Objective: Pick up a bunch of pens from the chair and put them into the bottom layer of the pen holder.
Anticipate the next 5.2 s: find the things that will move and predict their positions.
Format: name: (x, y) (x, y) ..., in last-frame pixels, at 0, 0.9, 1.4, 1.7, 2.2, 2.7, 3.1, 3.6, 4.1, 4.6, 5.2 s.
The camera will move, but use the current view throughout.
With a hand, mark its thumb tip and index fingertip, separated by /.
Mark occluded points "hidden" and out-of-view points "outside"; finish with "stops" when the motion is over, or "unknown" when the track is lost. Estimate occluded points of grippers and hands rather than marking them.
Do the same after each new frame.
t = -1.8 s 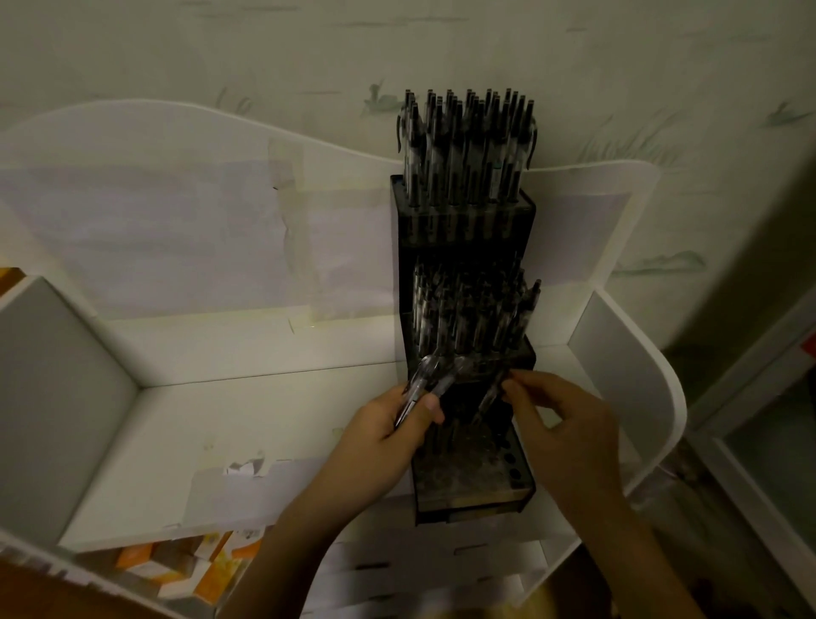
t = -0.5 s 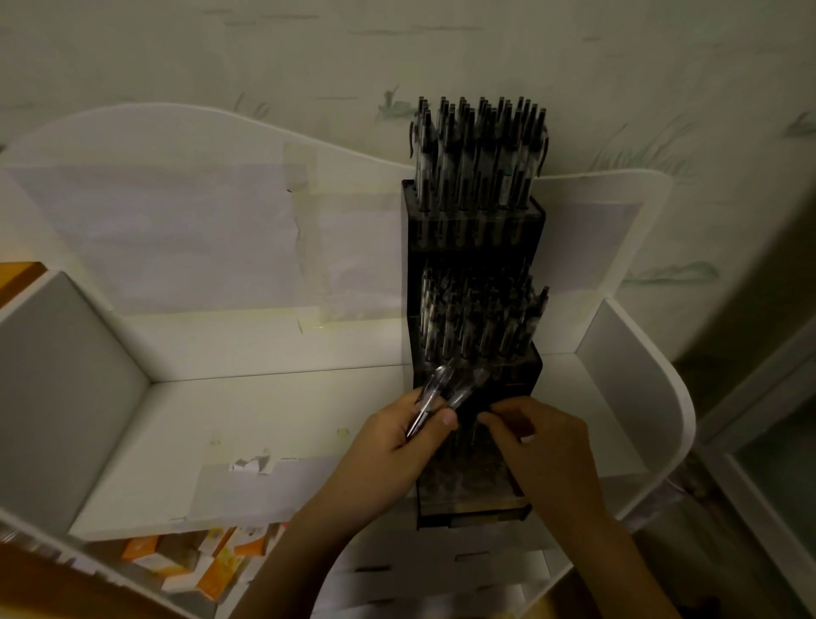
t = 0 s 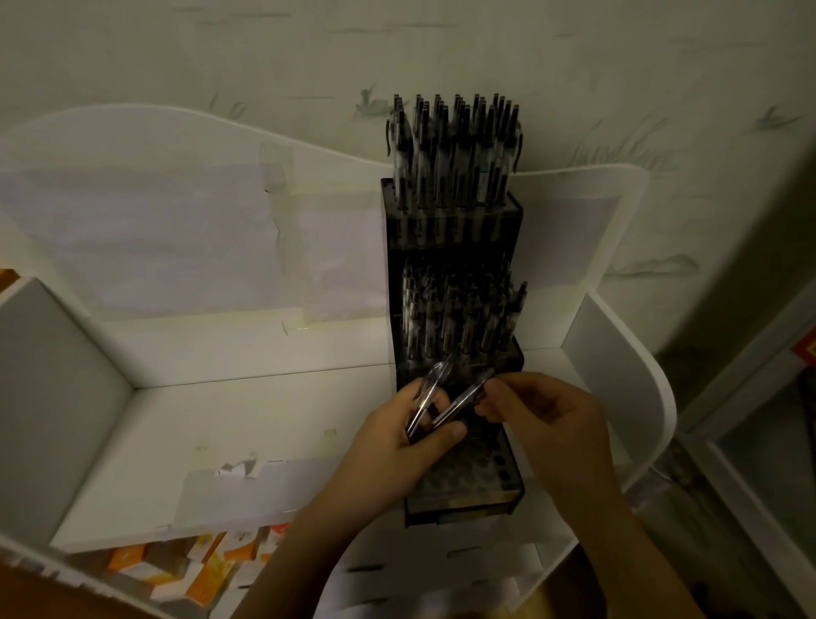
small bunch of black gel pens: (426, 397) (425, 402) (426, 400) (446, 401) hidden hidden hidden hidden hidden hidden hidden
black gel pen: (463, 398) (511, 391) (480, 420) hidden hidden hidden hidden hidden hidden hidden hidden
black gel pen: hidden hidden hidden hidden (481, 399) (540, 378) (511, 411) (505, 422) hidden hidden hidden
left hand: (462, 424)/(450, 423) (443, 413)/(449, 414) (445, 408)/(453, 409) (465, 408)/(473, 404) (490, 417)/(498, 394) (474, 442)/(459, 387) (465, 442)/(444, 385) (456, 445)/(433, 390) (313, 517)/(275, 439) outside unknown
right hand: (494, 386)/(490, 383) (532, 377)/(529, 369) (487, 408)/(484, 406) (497, 399)/(497, 391) (502, 387)/(498, 384) (554, 370)/(558, 363) (520, 396)/(519, 385) (512, 417)/(512, 404) (336, 513)/(336, 416) outside outside

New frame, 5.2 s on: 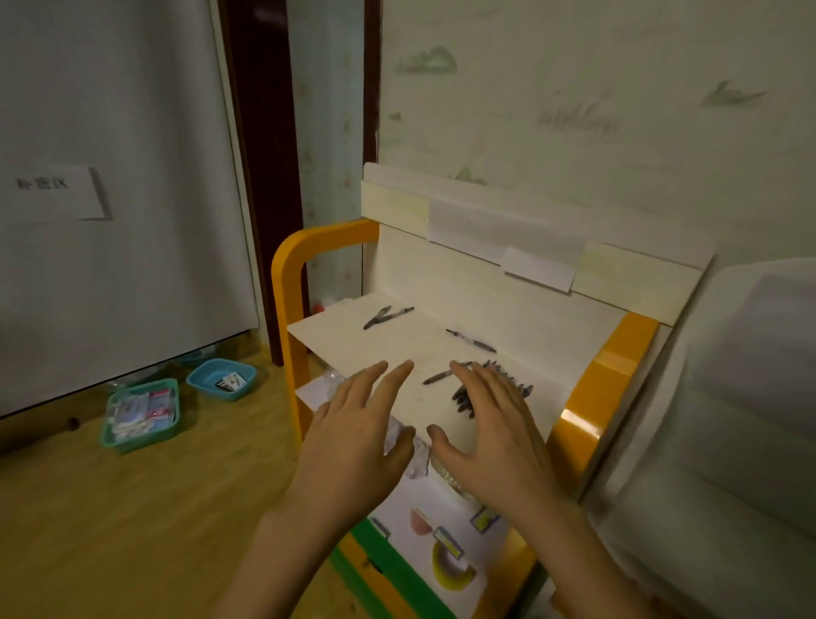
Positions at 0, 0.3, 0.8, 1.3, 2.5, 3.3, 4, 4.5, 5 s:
bunch of black gel pens: (474, 385) (474, 385) (474, 385) (480, 377) (480, 371) (474, 316) (604, 259) outside outside
left hand: (417, 425)/(410, 354) (432, 334)/(429, 281) (460, 347)/(459, 321) (488, 380)/(472, 370) (478, 376)/(471, 370) (476, 320)/(473, 322) (605, 280)/(597, 277) outside outside
right hand: (429, 425)/(454, 359) (441, 356)/(468, 311) (479, 354)/(511, 332) (490, 363)/(527, 349) (493, 351)/(518, 340) (472, 318)/(504, 295) (599, 320)/(676, 267) unknown

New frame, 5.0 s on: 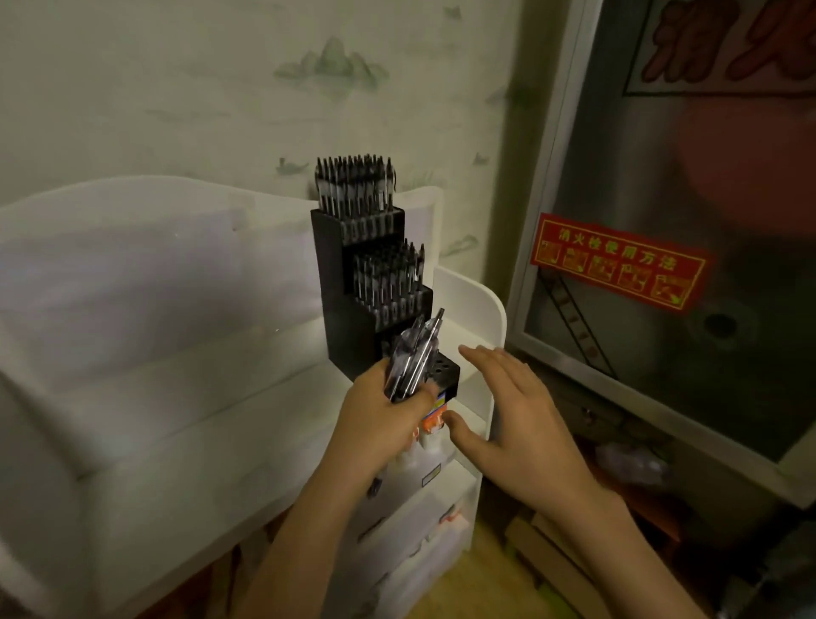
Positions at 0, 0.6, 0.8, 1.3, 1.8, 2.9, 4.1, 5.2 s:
bunch of black gel pens: (413, 360) (424, 332) (424, 334) (412, 339) (364, 344) (366, 337) (364, 330) (393, 334)
black gel pen: hidden hidden hidden hidden (416, 284) (394, 346) hidden hidden
left hand: (432, 383)/(426, 377) (440, 346)/(434, 339) (438, 340)/(430, 335) (423, 342)/(414, 337) (376, 354)/(371, 352) (377, 348)/(374, 341) (376, 333)/(374, 338) (405, 337)/(398, 332)
right hand: (446, 414)/(461, 343) (454, 322)/(451, 310) (440, 297)/(453, 321) (419, 306)/(422, 311) (429, 266)/(420, 257) (393, 341)/(394, 333) (409, 318)/(404, 311) (399, 306)/(402, 309)

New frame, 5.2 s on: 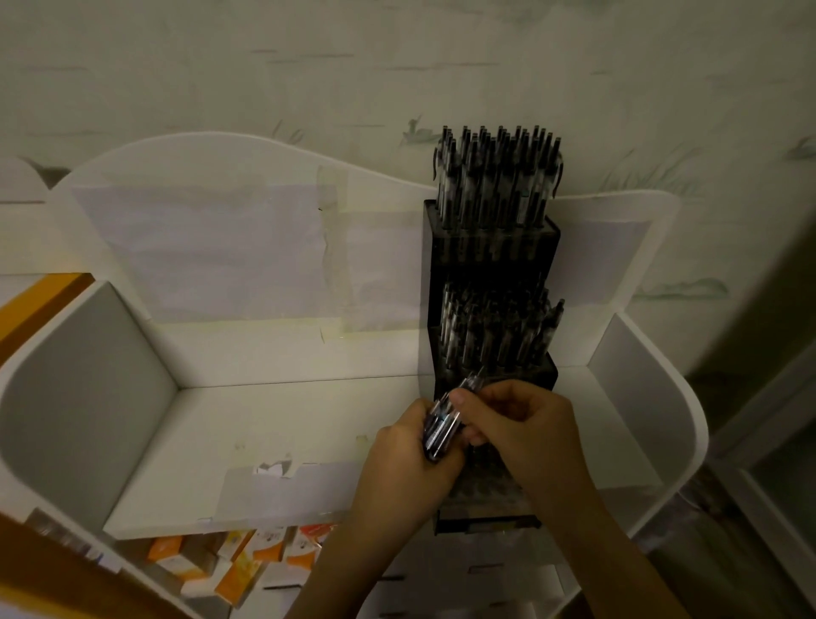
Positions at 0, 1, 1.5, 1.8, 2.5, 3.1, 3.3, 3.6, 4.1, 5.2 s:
bunch of black gel pens: (444, 422) (423, 407) (422, 407) (447, 414) (446, 421) (433, 423) (438, 424) (459, 422) (490, 429) (471, 414)
black gel pen: hidden (495, 417) (488, 450) hidden hidden hidden hidden hidden hidden hidden
black gel pen: hidden hidden hidden hidden (551, 383) (503, 452) (503, 451) (499, 449) hidden hidden
left hand: (460, 436)/(451, 424) (443, 413)/(432, 415) (443, 413)/(434, 412) (465, 422)/(455, 420) (471, 423)/(460, 425) (458, 423)/(451, 427) (462, 427)/(457, 433) (473, 431)/(483, 434) (499, 444)/(514, 454) (485, 417)/(491, 411)
right hand: (459, 395)/(466, 399) (503, 412)/(500, 396) (492, 444)/(486, 436) (493, 418)/(494, 408) (583, 371)/(584, 364) (505, 436)/(504, 433) (504, 434)/(504, 436) (503, 436)/(505, 429) (509, 432)/(509, 417) (525, 431)/(521, 420)

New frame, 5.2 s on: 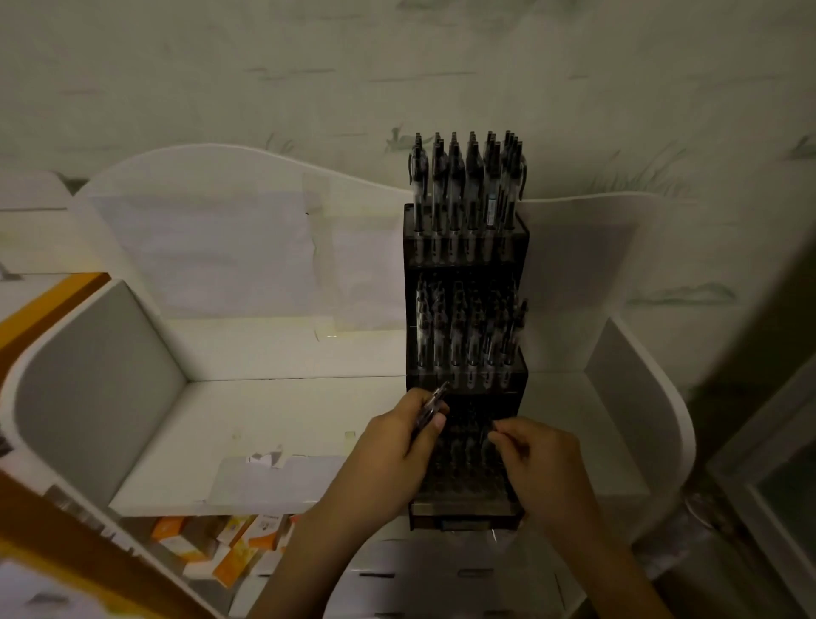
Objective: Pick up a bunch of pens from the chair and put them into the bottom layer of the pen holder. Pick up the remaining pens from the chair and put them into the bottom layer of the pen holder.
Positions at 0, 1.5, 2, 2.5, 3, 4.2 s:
black gel pen: hidden hidden (434, 420) (429, 411) (419, 443) hidden
left hand: (443, 412)/(451, 407) (451, 420)/(445, 430) (447, 431)/(441, 446) (412, 437)/(414, 427) (373, 427)/(357, 371) (204, 598)/(143, 520)
right hand: (495, 430)/(491, 419) (518, 420)/(518, 407) (494, 426)/(505, 402) (457, 402)/(454, 388) (428, 437)/(425, 423) (246, 578)/(222, 477)

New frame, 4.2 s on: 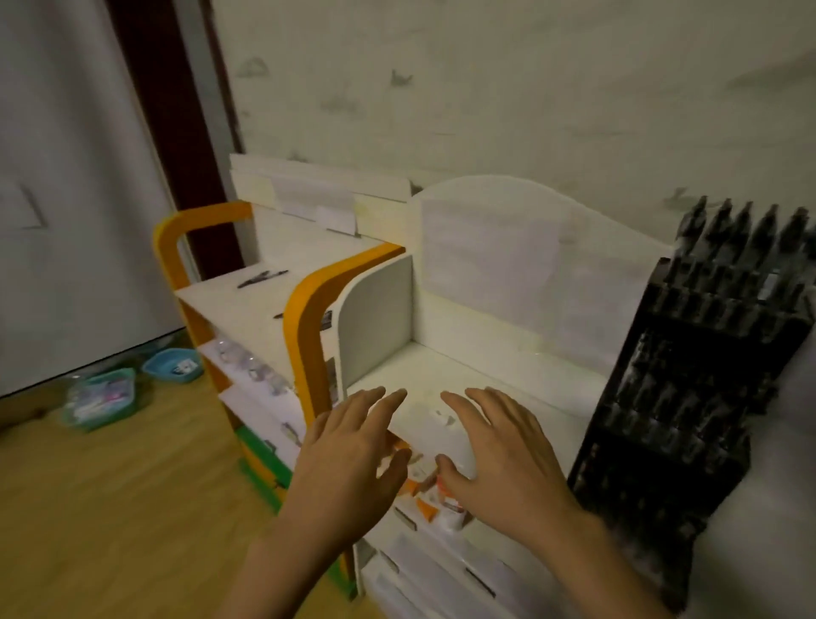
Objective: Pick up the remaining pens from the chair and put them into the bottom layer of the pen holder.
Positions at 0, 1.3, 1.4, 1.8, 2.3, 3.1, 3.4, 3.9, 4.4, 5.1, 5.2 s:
bunch of black gel pens: hidden (317, 316) (317, 316) (317, 316) (317, 316) (336, 316) (335, 320) (307, 296) (277, 261) (246, 263) (244, 286)
left hand: (413, 439)/(405, 375) (139, 286)/(133, 246) (160, 276)/(157, 238) (236, 260)/(241, 233) (279, 289)/(293, 274) (326, 323)/(332, 303) (327, 320)/(332, 310) (302, 298)/(302, 295) (273, 264)/(275, 260) (230, 274)/(240, 266) (226, 296)/(238, 287)
right hand: (434, 448)/(443, 383) (170, 297)/(188, 265) (188, 286)/(208, 257) (251, 268)/(272, 248) (276, 279)/(301, 265) (291, 286)/(316, 273) (298, 286)/(322, 275) (292, 276)/(314, 264) (262, 255)/(283, 244) (214, 295)/(242, 276) (207, 327)/(236, 306)

